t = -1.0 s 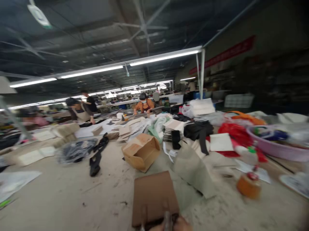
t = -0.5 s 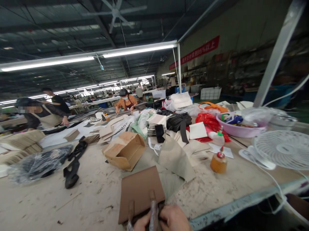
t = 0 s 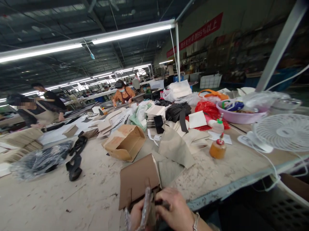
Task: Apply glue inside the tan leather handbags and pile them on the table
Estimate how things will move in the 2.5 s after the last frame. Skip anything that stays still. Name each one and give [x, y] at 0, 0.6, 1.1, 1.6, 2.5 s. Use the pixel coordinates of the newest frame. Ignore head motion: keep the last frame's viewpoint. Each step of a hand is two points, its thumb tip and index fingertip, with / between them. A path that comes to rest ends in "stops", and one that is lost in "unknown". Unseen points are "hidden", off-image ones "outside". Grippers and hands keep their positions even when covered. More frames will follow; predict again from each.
tan leather handbag with plastic-wrapped handles: [140, 185] [125, 199] [129, 198] [128, 200] [127, 203]
amber glue bottle with red nozzle: [218, 149] [218, 149] hidden hidden outside
left hand: [150, 188]/[155, 188] [123, 226]/outside outside [122, 222]/outside [125, 230]/outside
right hand: [160, 206]/[157, 205] [215, 161]/[227, 152] unknown

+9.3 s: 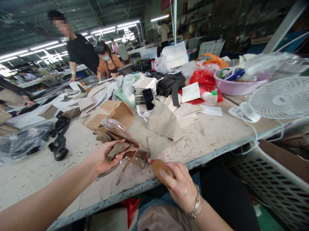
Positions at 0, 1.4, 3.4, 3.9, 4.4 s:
tan leather handbag with plastic-wrapped handles: [126, 146] [130, 146] [137, 146] stops
amber glue bottle with red nozzle: [162, 171] [161, 168] [165, 160] [167, 155] [166, 159]
left hand: [124, 142]/[125, 144] [130, 136]/[131, 138] [138, 131]/[138, 134] stops
right hand: [169, 178]/[162, 173] [169, 173]/[162, 170] [172, 166]/[166, 163] stops

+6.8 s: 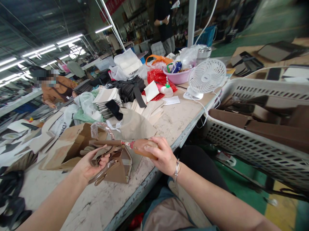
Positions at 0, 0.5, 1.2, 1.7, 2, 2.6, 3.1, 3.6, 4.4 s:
tan leather handbag with plastic-wrapped handles: [115, 162] [115, 162] [114, 162] [113, 163] [113, 164] [89, 170] [61, 177] [95, 191] [92, 194]
amber glue bottle with red nozzle: [144, 148] [145, 151] [145, 154] [146, 161] [146, 163] [152, 163] [162, 143] [159, 138] [158, 140]
right hand: [152, 152]/[146, 150] [153, 156]/[145, 153] [154, 157]/[145, 154] [154, 165]/[145, 161] [149, 170]/[146, 160] [154, 160]/[154, 153] [166, 142]/[159, 141] [154, 144]/[160, 135] [106, 216]/[93, 209]

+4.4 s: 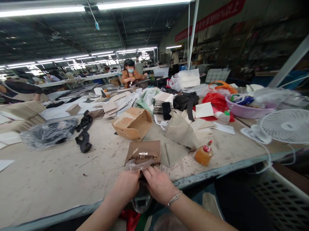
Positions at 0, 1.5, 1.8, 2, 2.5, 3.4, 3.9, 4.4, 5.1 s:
tan leather handbag with plastic-wrapped handles: [143, 159] [157, 161] [158, 161] [158, 161] [158, 160] [146, 162] [149, 163] [151, 164] [152, 165]
right hand: [148, 181]/[142, 169] [167, 188]/[163, 187] unknown

